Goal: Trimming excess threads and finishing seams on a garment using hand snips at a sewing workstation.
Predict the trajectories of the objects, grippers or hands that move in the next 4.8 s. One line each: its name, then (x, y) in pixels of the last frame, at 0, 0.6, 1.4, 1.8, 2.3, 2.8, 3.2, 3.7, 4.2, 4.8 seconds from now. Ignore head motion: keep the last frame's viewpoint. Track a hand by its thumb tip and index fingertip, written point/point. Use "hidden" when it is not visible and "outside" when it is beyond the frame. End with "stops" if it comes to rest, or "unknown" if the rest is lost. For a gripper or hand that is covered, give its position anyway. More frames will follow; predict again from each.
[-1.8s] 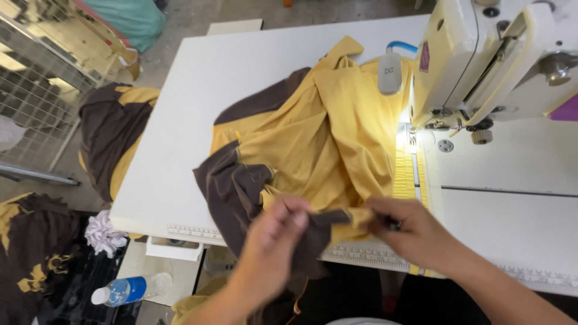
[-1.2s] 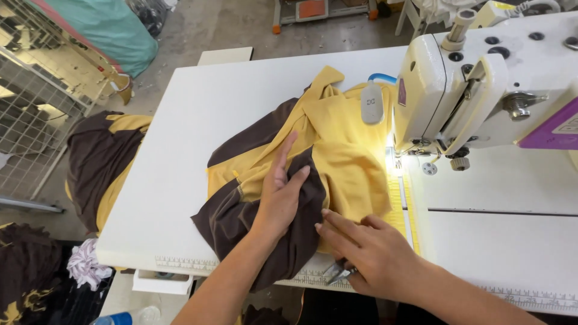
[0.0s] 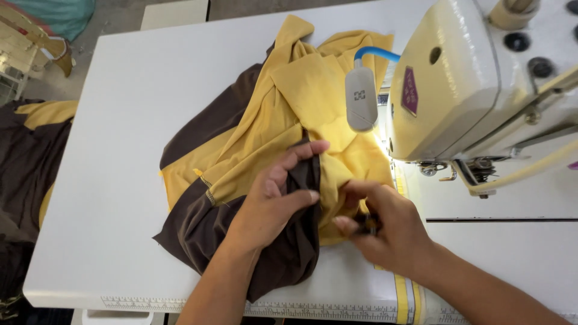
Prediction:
yellow and brown shirt: (275, 153) (279, 160) (277, 158) (279, 159) (282, 156) (283, 159) stops
black thread snips: (366, 223) (374, 268) (362, 280) (364, 260) (371, 260) (368, 202) (367, 199) (376, 197) (356, 262) (372, 205)
left hand: (318, 197)/(328, 147) (329, 193)/(335, 148) (326, 191)/(336, 152) (334, 191)/(334, 153) (328, 198)/(339, 146) (333, 201)/(346, 151) (333, 199)/(348, 153) (338, 200)/(350, 154) (339, 195)/(340, 146) (336, 202)/(336, 143)
right hand: (340, 219)/(345, 198) (382, 254)/(345, 218) (372, 268)/(337, 247) (372, 252)/(335, 225) (353, 249)/(343, 223) (361, 207)/(371, 197) (359, 205)/(372, 196) (367, 203)/(369, 196) (348, 247)/(344, 232) (362, 207)/(379, 200)

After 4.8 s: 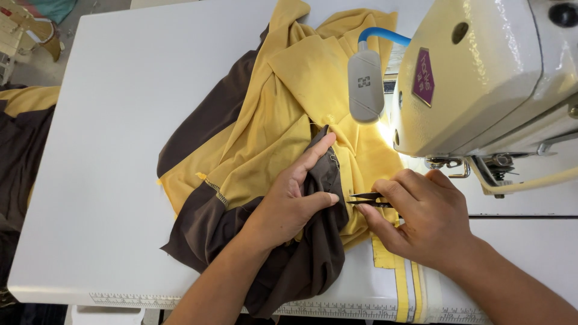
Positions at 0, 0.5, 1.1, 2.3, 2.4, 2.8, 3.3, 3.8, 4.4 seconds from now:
yellow and brown shirt: (278, 153) (277, 153) (278, 153) (247, 296) (248, 322) (232, 286) (265, 230) (268, 261) (267, 216)
black thread snips: (372, 200) (372, 201) (370, 200) outside outside (330, 258) (423, 257) outside (513, 291)
left hand: (334, 197)/(335, 134) (335, 198)/(338, 135) (337, 201)/(343, 138) outside outside (117, 307)/(134, 267) (306, 300)/(307, 280) (336, 316)/(358, 291) (199, 291)/(199, 257)
right hand: (361, 202)/(379, 194) (360, 204)/(376, 195) (359, 204)/(376, 194) outside outside (229, 278)/(227, 305) (385, 251)/(369, 261) outside (476, 265)/(474, 284)

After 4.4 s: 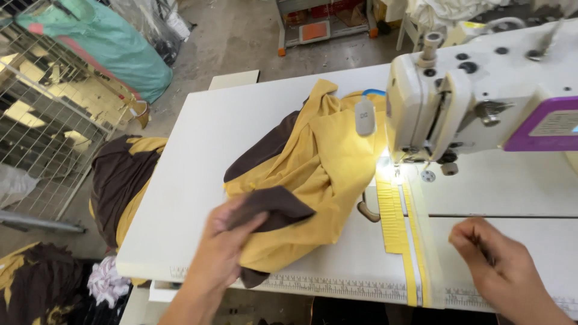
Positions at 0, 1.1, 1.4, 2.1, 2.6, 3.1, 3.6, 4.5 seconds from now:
yellow and brown shirt: (307, 176) (309, 182) (314, 173) (315, 167) stops
black thread snips: (488, 254) (382, 274) (387, 237) (383, 194) stops
left hand: (266, 219)/(269, 196) (347, 202)/(343, 192) (352, 184)/(346, 177) (358, 190)/(363, 180) (358, 191)/(362, 181) (360, 195)/(365, 184) stops
right hand: (458, 236)/(460, 253) (364, 259)/(348, 235) (383, 225)/(362, 199) (375, 196)/(390, 191) (374, 195)/(388, 193) (370, 198)/(384, 191) (371, 196)/(388, 190) (373, 199)/(385, 194)

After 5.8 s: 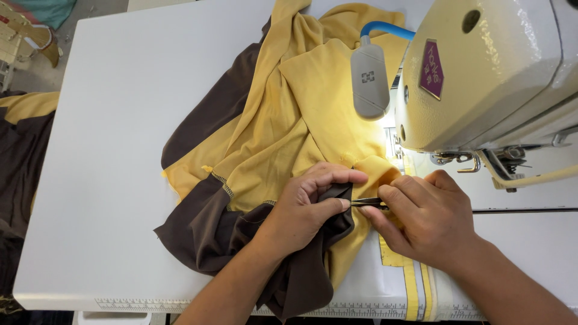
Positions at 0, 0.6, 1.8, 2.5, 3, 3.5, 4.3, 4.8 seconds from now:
yellow and brown shirt: (280, 158) (279, 157) (282, 156) (287, 156) (290, 153) (291, 150) (287, 152) (286, 153)
black thread snips: (372, 203) (373, 202) (378, 205) (386, 205) (385, 206) (379, 202) (388, 193) (384, 195)
left hand: (347, 203)/(364, 179) (346, 204)/(365, 177) (350, 206)/(368, 174) (355, 207)/(376, 176) (355, 209)/(374, 176) (359, 206)/(381, 173) (358, 194)/(370, 177) (356, 194)/(366, 176)
right hand: (367, 204)/(383, 196) (368, 203)/(387, 196) (373, 208)/(392, 204) (381, 205)/(399, 204) (378, 208)/(396, 207) (381, 204)/(397, 210) (383, 194)/(399, 188) (379, 195)/(397, 189)

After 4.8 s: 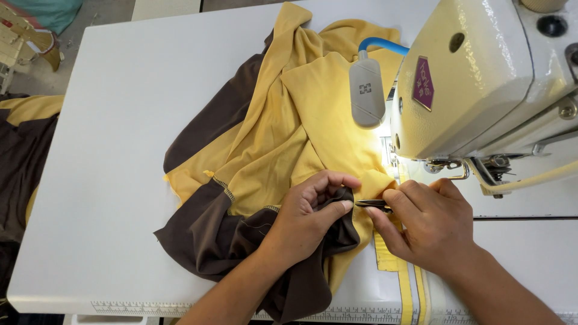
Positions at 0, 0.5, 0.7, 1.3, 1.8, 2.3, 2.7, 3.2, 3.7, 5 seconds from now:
right hand: (370, 205)/(388, 200) (369, 206)/(389, 210) (373, 207)/(390, 207) (368, 206)/(392, 207) (374, 201)/(390, 211) (372, 210)/(394, 214) (372, 210)/(394, 211) (372, 211)/(390, 216) (372, 214)/(390, 209) (371, 205)/(391, 202)

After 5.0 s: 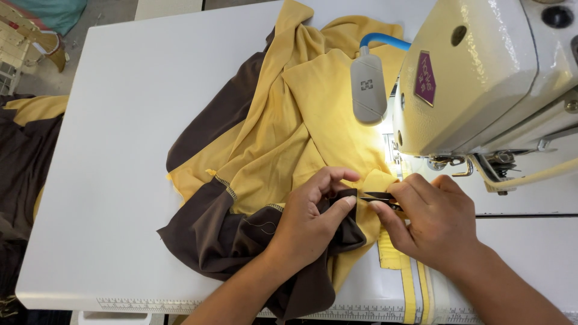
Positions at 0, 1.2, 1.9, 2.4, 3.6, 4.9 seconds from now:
yellow and brown shirt: (284, 161) (285, 161) (286, 162) (286, 162) (287, 161) (290, 181)
black thread snips: (381, 199) (378, 204) (379, 198) (378, 201) (379, 202) (413, 227)
left hand: (352, 199)/(359, 181) (353, 203)/(356, 184) (354, 199)/(357, 182) (353, 200)/(355, 184) (352, 200)/(348, 183) (356, 233)/(355, 219)
right hand: (374, 201)/(395, 198) (372, 203)/(394, 208) (376, 198)/(397, 208) (373, 201)/(395, 207) (374, 202)/(392, 206) (379, 235)/(370, 191)

